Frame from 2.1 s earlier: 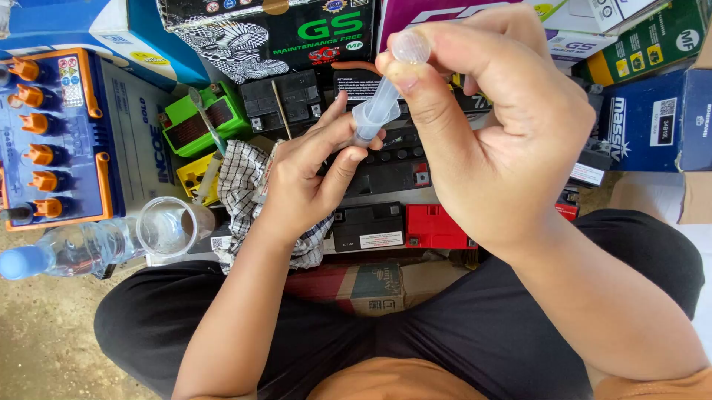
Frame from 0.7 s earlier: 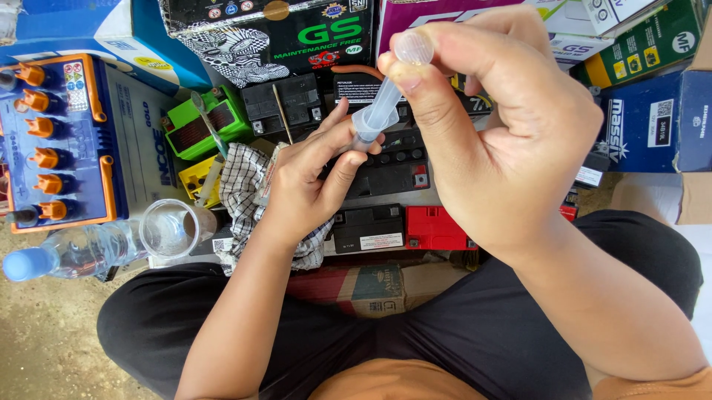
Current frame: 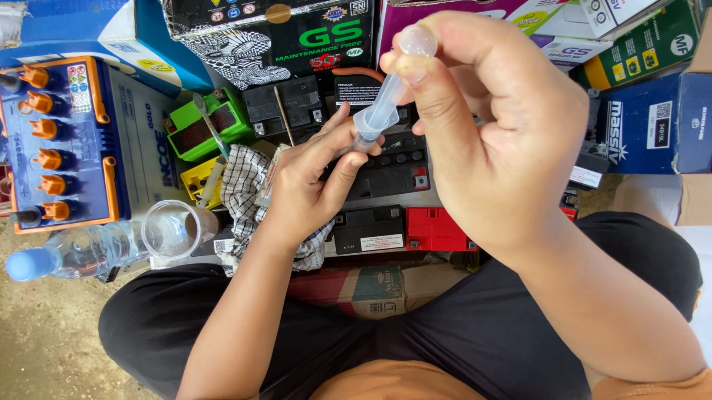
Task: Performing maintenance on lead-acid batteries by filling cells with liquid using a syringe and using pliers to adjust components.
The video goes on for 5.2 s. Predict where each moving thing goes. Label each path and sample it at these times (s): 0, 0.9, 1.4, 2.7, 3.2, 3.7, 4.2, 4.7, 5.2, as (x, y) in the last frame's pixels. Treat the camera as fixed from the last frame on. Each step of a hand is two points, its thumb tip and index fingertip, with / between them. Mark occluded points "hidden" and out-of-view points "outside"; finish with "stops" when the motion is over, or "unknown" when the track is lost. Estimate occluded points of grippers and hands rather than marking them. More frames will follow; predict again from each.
clear plastic syringe with needle: (377, 117) (377, 116) (378, 115) (448, 160) (488, 281) (676, 356) outside (654, 348) (638, 337)
left hand: (366, 153)/(368, 126) (368, 153)/(369, 129) (367, 153)/(368, 132) (388, 177)/(402, 138) (455, 270)/(475, 234) (681, 347)/(701, 334) outside outside outside
right hand: (401, 63)/(410, 41) (411, 47)/(424, 33) (404, 54)/(419, 29) (409, 198)/(408, 144) (469, 324)/(484, 307) (587, 360)/(660, 371) (622, 395)/outside (609, 339)/(653, 339) (602, 325)/(636, 326)

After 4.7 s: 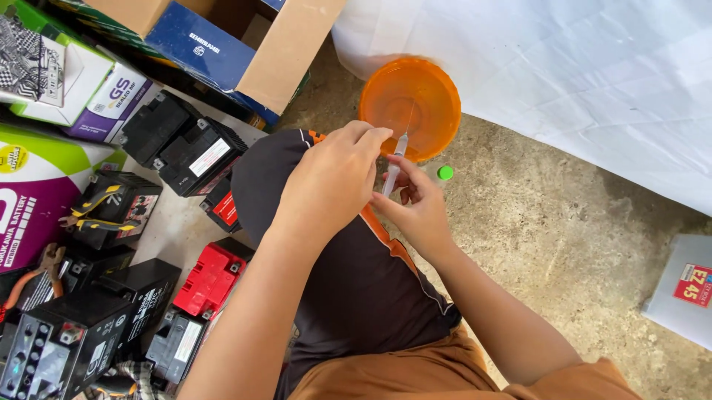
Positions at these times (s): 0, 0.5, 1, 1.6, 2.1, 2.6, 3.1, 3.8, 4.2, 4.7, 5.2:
clear plastic syringe with needle: (395, 167) (391, 165) (389, 162) (404, 154) (400, 153) (427, 133) (429, 134) (407, 150) stops
left hand: (371, 156)/(384, 132) (375, 150)/(384, 130) (373, 153)/(378, 133) (375, 151)/(379, 138) (375, 147)/(377, 134) (373, 148)/(376, 140) (376, 146)/(377, 139) (378, 144)/(379, 137) (380, 144)/(380, 138) (379, 145)/(379, 139) (375, 152)/(373, 147)
right hand: (367, 203)/(391, 159) (365, 194)/(385, 159) (364, 188)/(384, 156) (371, 177)/(395, 146) (368, 178)/(390, 149) (382, 156)/(411, 129) (387, 154)/(412, 131) (376, 172)/(390, 152) (377, 173)/(388, 155) (378, 169)/(385, 157) (380, 166)/(386, 156)

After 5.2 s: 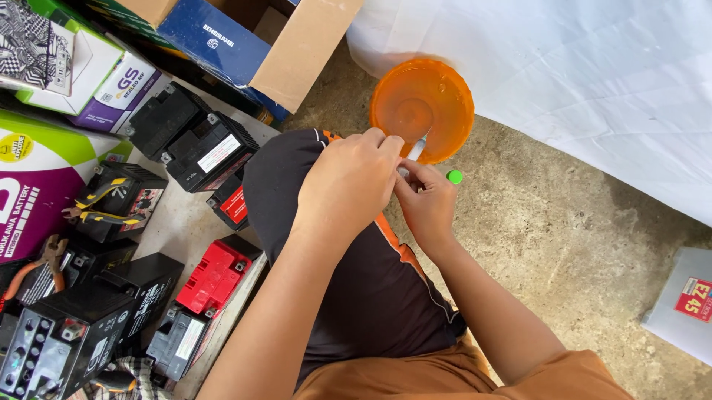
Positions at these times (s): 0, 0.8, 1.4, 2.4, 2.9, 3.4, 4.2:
clear plastic syringe with needle: (414, 156) (347, 176) (38, 359) outside outside outside outside
left hand: (387, 158)/(385, 153) (275, 245)/(252, 223) outside outside outside outside outside
right hand: (389, 170)/(396, 161) (364, 201)/(364, 171) outside/(17, 323) outside outside outside outside

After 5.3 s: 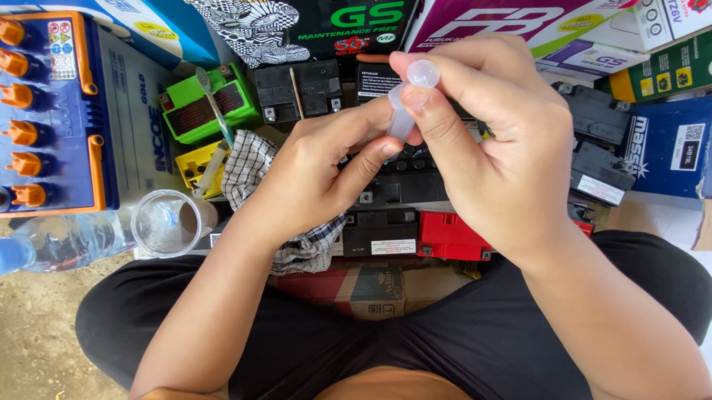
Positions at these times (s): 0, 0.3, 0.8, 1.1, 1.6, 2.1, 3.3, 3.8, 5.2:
clear plastic syringe with needle: (404, 111) (402, 110) (405, 110) (410, 110) (411, 111) (418, 117) (420, 116) (424, 117) (421, 123)
left hand: (396, 149)/(410, 110) (396, 149)/(410, 119) (396, 149)/(414, 114) (400, 147)/(420, 99) (400, 145)/(422, 110) (403, 151)/(428, 103) (402, 147)/(426, 105) (405, 147)/(433, 105) (405, 155)/(426, 113)
right hand: (405, 93)/(400, 57) (404, 91)/(399, 56) (406, 94)/(410, 54) (413, 94)/(420, 55) (416, 96)/(423, 59) (425, 103)/(437, 72) (429, 109)/(452, 39) (438, 111)/(440, 73) (429, 106)/(444, 89)

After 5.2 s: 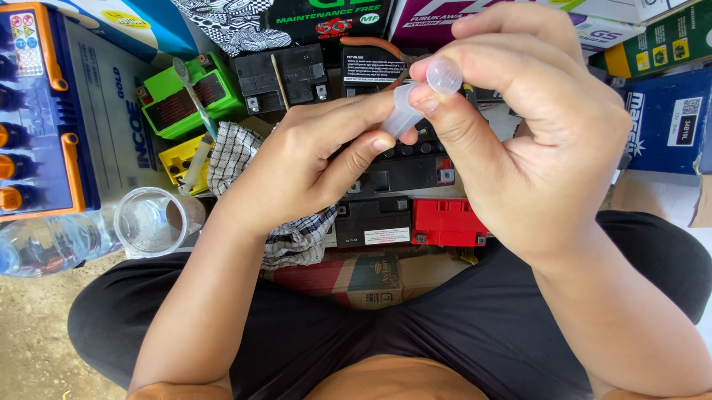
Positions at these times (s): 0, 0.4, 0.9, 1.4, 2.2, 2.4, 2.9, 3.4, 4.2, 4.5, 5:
left hand: (391, 144)/(412, 97) (388, 145)/(409, 103) (388, 145)/(413, 104) (389, 145)/(413, 105) (388, 145)/(414, 106) (389, 144)/(415, 105) (388, 144)/(414, 107) (390, 147)/(413, 108) (387, 147)/(411, 113) stops
right hand: (413, 89)/(427, 70) (413, 90)/(433, 69) (415, 89)/(434, 71) (418, 86)/(437, 67) (423, 85)/(438, 65) (422, 83)/(443, 63) (422, 83)/(437, 63) (419, 81)/(441, 57) (420, 85)/(439, 60) (420, 86)/(440, 59) (422, 80)/(447, 53)

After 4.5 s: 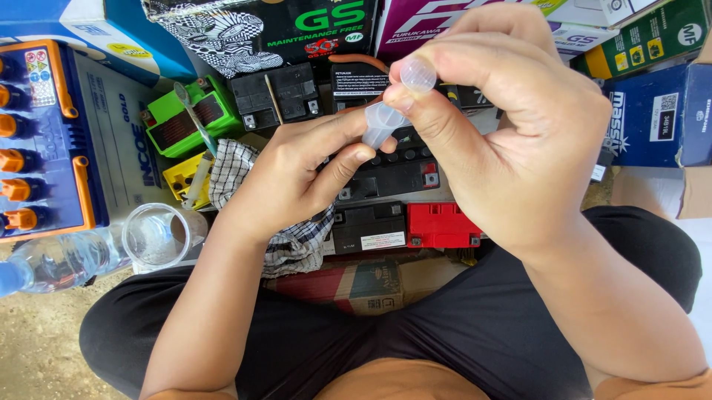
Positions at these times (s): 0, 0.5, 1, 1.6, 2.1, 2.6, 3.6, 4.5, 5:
clear plastic syringe with needle: (383, 120) (385, 118) (387, 117) (391, 116) (464, 93) (255, 239) (196, 291) stops
left hand: (370, 154)/(387, 124) (370, 154)/(388, 123) (370, 154)/(388, 119) (372, 155)/(393, 119) (354, 234)/(345, 209) (222, 272)/(240, 210) (183, 286)/(206, 254) (190, 289)/(209, 259) (187, 290)/(205, 261)
right hand: (389, 97)/(403, 73) (390, 92)/(410, 67) (394, 87)/(415, 60) (411, 87)/(429, 59) (594, 57)/(570, 6) (312, 256)/(322, 221) (204, 341)/(194, 276) (221, 332)/(205, 287) (224, 327)/(209, 286)

